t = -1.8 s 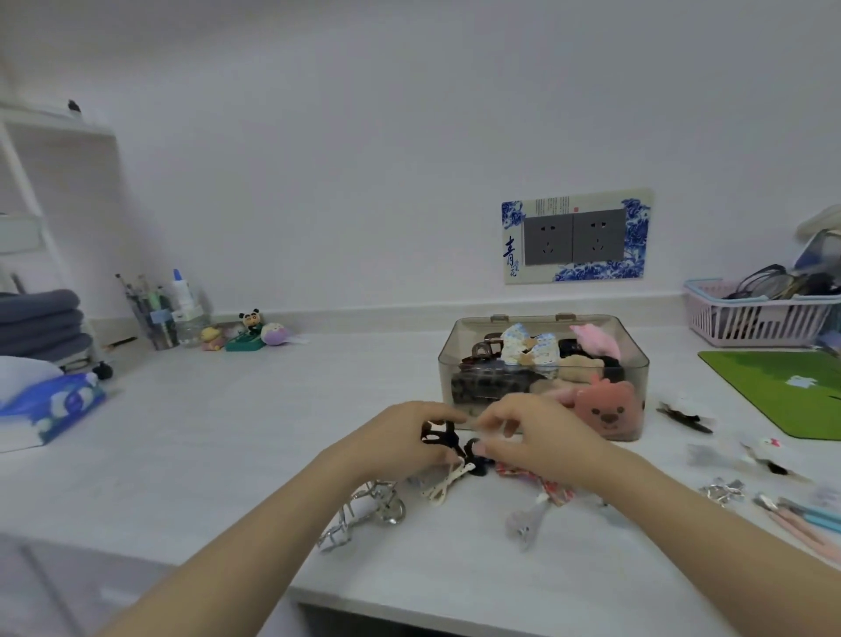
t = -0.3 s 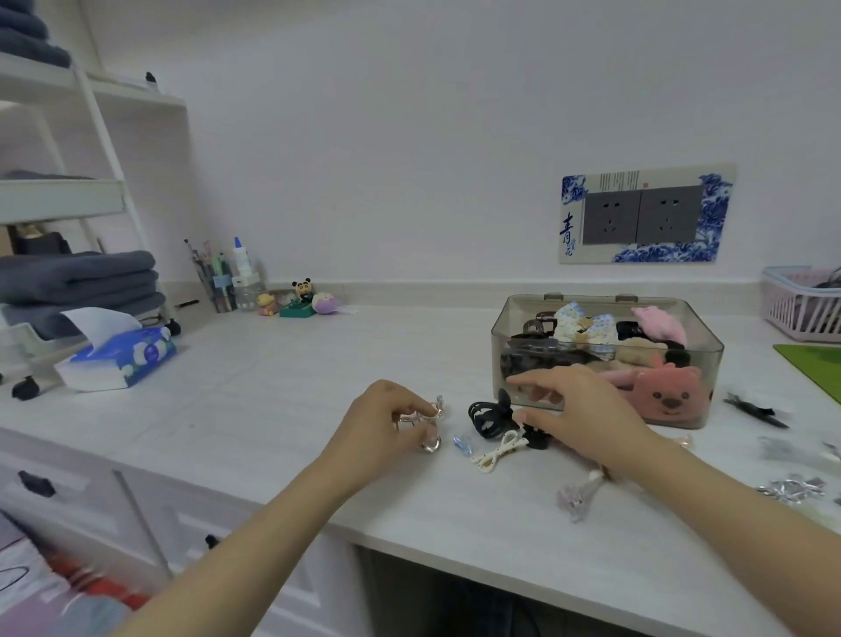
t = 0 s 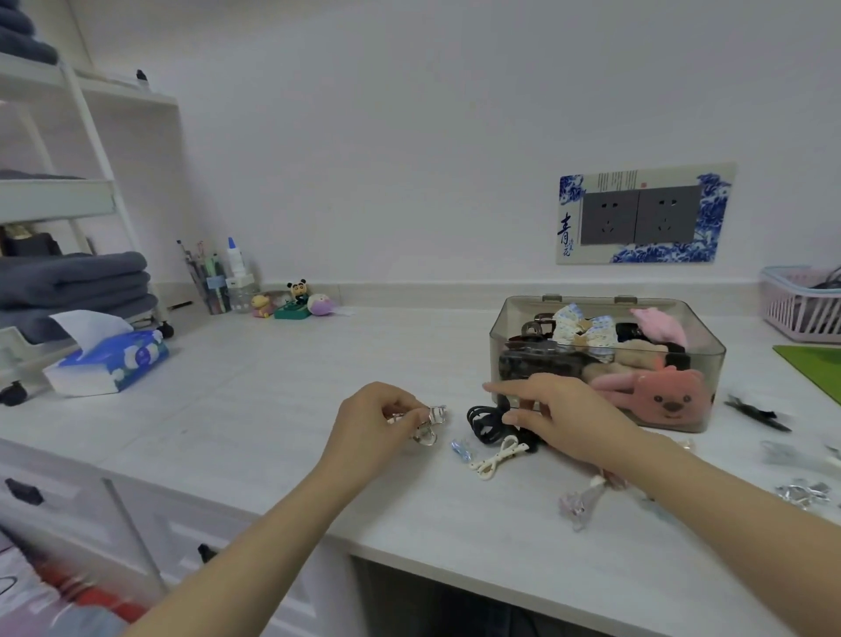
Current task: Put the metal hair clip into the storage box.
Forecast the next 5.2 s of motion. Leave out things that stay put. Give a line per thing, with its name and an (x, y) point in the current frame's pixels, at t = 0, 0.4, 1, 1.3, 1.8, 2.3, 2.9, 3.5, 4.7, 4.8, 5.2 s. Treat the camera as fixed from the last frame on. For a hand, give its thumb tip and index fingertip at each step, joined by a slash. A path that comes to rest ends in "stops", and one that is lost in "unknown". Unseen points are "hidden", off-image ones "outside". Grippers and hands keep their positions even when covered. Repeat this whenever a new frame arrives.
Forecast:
large silver metal claw clip: (423, 420) (441, 409) (441, 338) (510, 288) (545, 362) (540, 377) stops
black cord bow hair clip: (499, 427) (500, 423) (529, 354) (604, 279) (613, 282) (614, 288) (644, 296) (649, 331) (580, 338) (580, 337) (588, 320)
left hand: (424, 409)/(427, 414) (434, 385)/(439, 394) (431, 304)/(441, 315) (508, 258)/(511, 272) (545, 333)/(550, 335) (541, 348)/(548, 353) (544, 350)/(549, 346) (572, 325)/(572, 332) (589, 337)/(581, 333) (587, 337)/(577, 331) (594, 322)/(591, 295)
right hand: (499, 409)/(478, 377) (505, 402)/(493, 401) (542, 339)/(534, 338) (620, 261)/(609, 255) (625, 263)/(617, 261) (627, 264)/(617, 265) (654, 276)/(641, 278) (650, 304)/(639, 310) (594, 349)/(588, 343) (603, 351)/(592, 349) (594, 311)/(583, 300)

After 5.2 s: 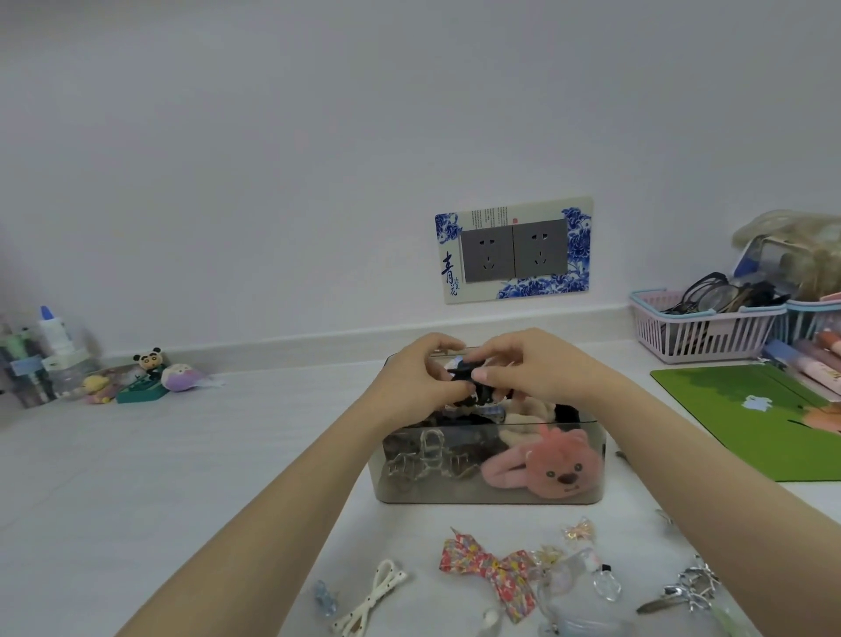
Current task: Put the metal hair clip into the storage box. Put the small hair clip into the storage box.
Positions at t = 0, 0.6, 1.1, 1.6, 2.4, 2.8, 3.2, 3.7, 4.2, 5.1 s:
black cord bow hair clip: (470, 380) (467, 429) (470, 454) stops
cream cord bow hair clip: (369, 599) (369, 599) (369, 599) (369, 599) (397, 566) (431, 450) (461, 388) (461, 410) (432, 409) (432, 409)
pink floral fabric bow clip: (490, 570) (490, 570) (490, 570) (490, 570) (457, 541) (487, 431) (499, 384) (478, 381) (463, 408) (476, 405)
left hand: (474, 385)/(469, 352) (472, 402)/(446, 421) (464, 394)/(413, 415) (451, 405)/(458, 423) (401, 582)/(411, 558) (427, 462)/(441, 436) (459, 400)/(464, 376) (448, 409)/(452, 398) (454, 400)/(455, 394) (507, 515)/(502, 509)
right hand: (471, 373)/(461, 360) (469, 396)/(489, 428) (462, 385)/(466, 426) (478, 364)/(479, 387) (467, 568)/(474, 569) (501, 453)/(491, 428) (514, 382)/(507, 373) (485, 379)/(478, 378) (462, 415)/(466, 403) (532, 517)/(513, 508)

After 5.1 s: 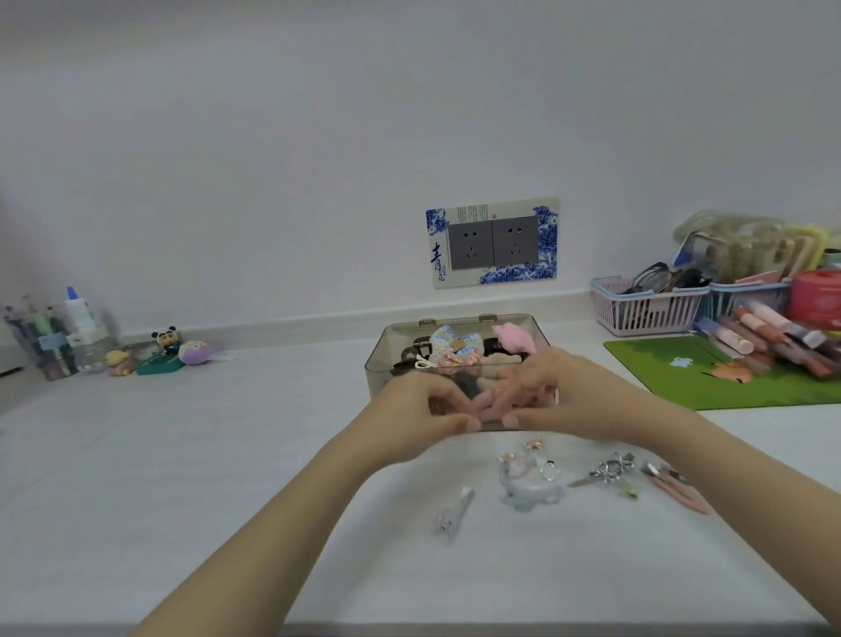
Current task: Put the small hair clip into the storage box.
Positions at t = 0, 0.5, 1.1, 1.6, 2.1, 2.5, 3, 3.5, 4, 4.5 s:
translucent pink hair clip: (452, 515) (460, 499) (457, 473) (464, 404) (455, 365) (462, 366) (451, 358) hidden hidden hidden
translucent pale blue hair clip: (532, 496) (523, 504) (531, 484) (516, 405) (486, 329) (463, 351) hidden hidden hidden hidden
small blue claw clip: (342, 486) (342, 486) (342, 486) (342, 486) (342, 486) (342, 486) (342, 486) (373, 483) (405, 479) (461, 450)
left hand: (481, 421)/(477, 418) (474, 517)/(465, 492) (469, 493)/(470, 453) (472, 421)/(473, 397) (457, 370)/(457, 359) (454, 362)/(455, 361) (429, 329)/(435, 337) (369, 452)/(378, 435) (417, 482)/(421, 458) (480, 448)/(498, 438)
right hand: (498, 421)/(485, 416) (518, 510)/(504, 492) (511, 493)/(502, 487) (511, 388)/(494, 397) (482, 317)/(483, 322) (454, 338)/(460, 340) (462, 324)/(460, 333) (467, 415)/(461, 421) (529, 440)/(521, 444) (554, 468)/(537, 446)

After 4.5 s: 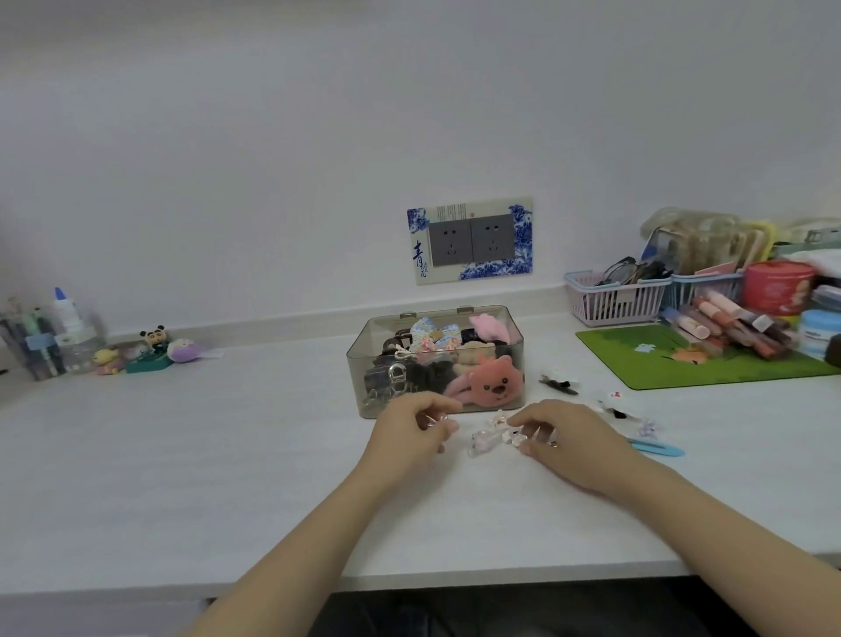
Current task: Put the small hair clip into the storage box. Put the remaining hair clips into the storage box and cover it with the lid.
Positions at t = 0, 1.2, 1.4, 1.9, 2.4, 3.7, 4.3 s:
small yellow claw clip: hidden (472, 441) (465, 446) (467, 422) (455, 318) hidden hidden
small silver ring clip: (516, 439) (497, 417) (509, 414) (510, 401) hidden hidden hidden
translucent lilac hair clip: (485, 443) (485, 443) (485, 443) (485, 443) (485, 443) (498, 432) (499, 399)
grey-blue star hair clip: (567, 410) (567, 410) (567, 410) (567, 410) (567, 410) hidden (561, 393)
left hand: (451, 421)/(466, 410) (478, 430)/(484, 424) (474, 434)/(481, 430) (461, 415)/(460, 415) (459, 313)/(456, 320) (509, 437)/(500, 420) (499, 407)/(509, 397)
right hand: (518, 437)/(504, 419) (493, 412)/(479, 404) (494, 417)/(486, 416) (497, 414)/(498, 414) (462, 323)/(465, 324) (554, 396)/(538, 393) (570, 402)/(558, 389)

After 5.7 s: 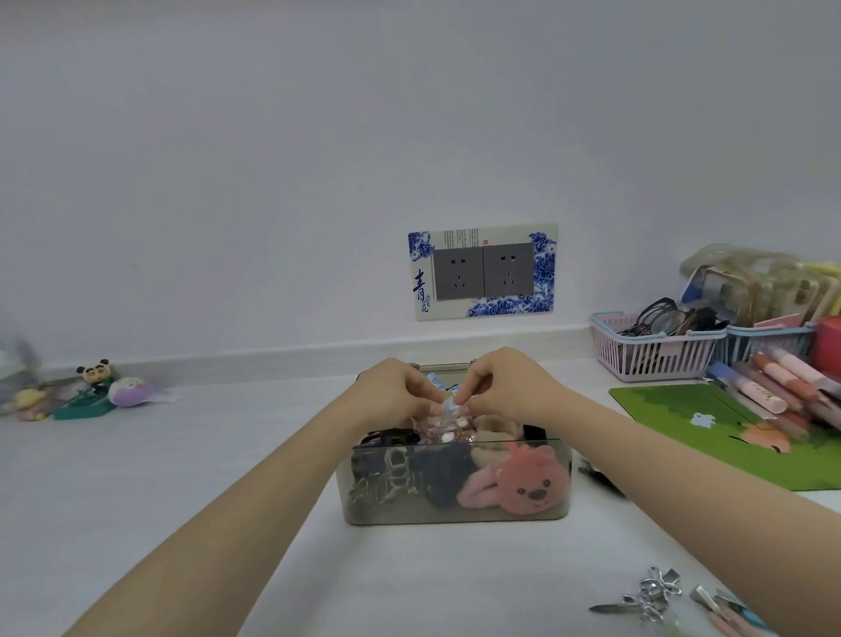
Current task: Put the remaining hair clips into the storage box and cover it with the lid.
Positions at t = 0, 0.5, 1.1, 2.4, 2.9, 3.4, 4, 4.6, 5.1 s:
silver bow metal hair clip: (661, 582) (661, 582) (661, 582) (588, 530) (570, 497) (556, 506) (567, 505) (594, 518) (518, 393)
silver bow metal hair clip: (636, 605) (636, 605) (636, 605) (635, 577) (631, 522) (619, 511) (631, 505) (609, 513) (537, 398)
left hand: (440, 407)/(447, 401) (443, 404)/(448, 398) (601, 512)/(606, 506) (597, 540)/(605, 544) (576, 514)/(582, 521) (546, 487)/(563, 481) (547, 500)/(557, 487) (577, 510)/(587, 501) (511, 384)/(516, 376)
right hand: (461, 408)/(458, 406) (479, 412)/(465, 411) (638, 486)/(618, 479) (633, 570)/(635, 562) (621, 499)/(615, 494) (618, 488)/(601, 469) (644, 498)/(646, 481) (612, 499)/(610, 485) (538, 379)/(533, 371)

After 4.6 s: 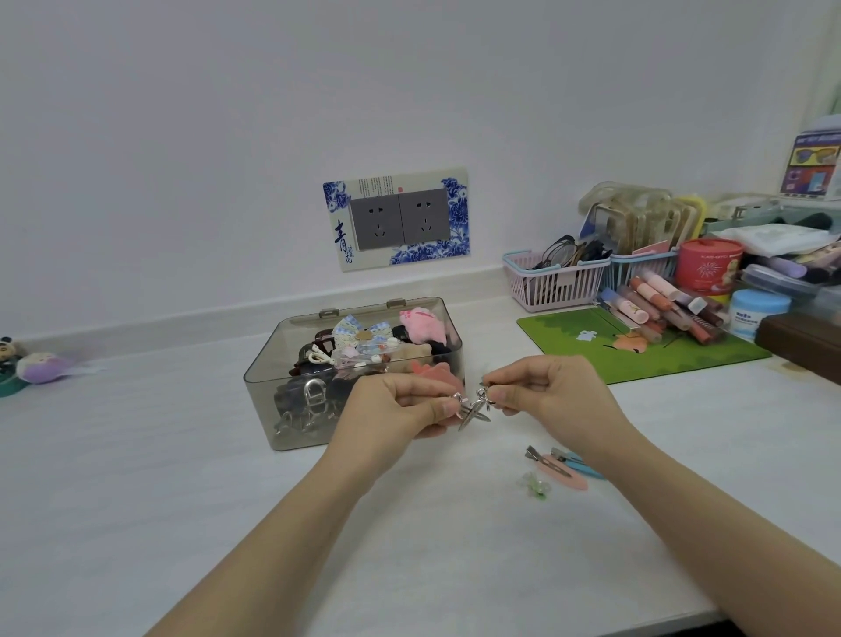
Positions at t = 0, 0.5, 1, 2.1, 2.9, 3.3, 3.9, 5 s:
silver bow metal hair clip: (467, 407) (404, 314) (392, 356) stops
silver bow metal hair clip: (478, 402) (417, 316) (411, 355) stops
white fluffy bunny hair clip: hidden hidden hidden hidden (537, 377) (543, 367) (508, 306) (334, 292)
white fluffy clip with red bow: (554, 412) (554, 412) hidden (569, 402) (579, 372) (584, 365) (558, 304) (379, 299)
left hand: (456, 405)/(462, 395) (399, 308)/(405, 301) (402, 340)/(399, 338) (515, 375)/(509, 371) (534, 392)/(532, 368) (555, 372)/(530, 355) (513, 313)/(499, 292) (341, 288)/(345, 309)
right hand: (486, 394)/(482, 382) (422, 301)/(418, 295) (405, 334)/(405, 336) (539, 400)/(541, 381) (563, 384)/(564, 359) (569, 377)/(572, 350) (549, 318)/(548, 285) (390, 313)/(383, 293)

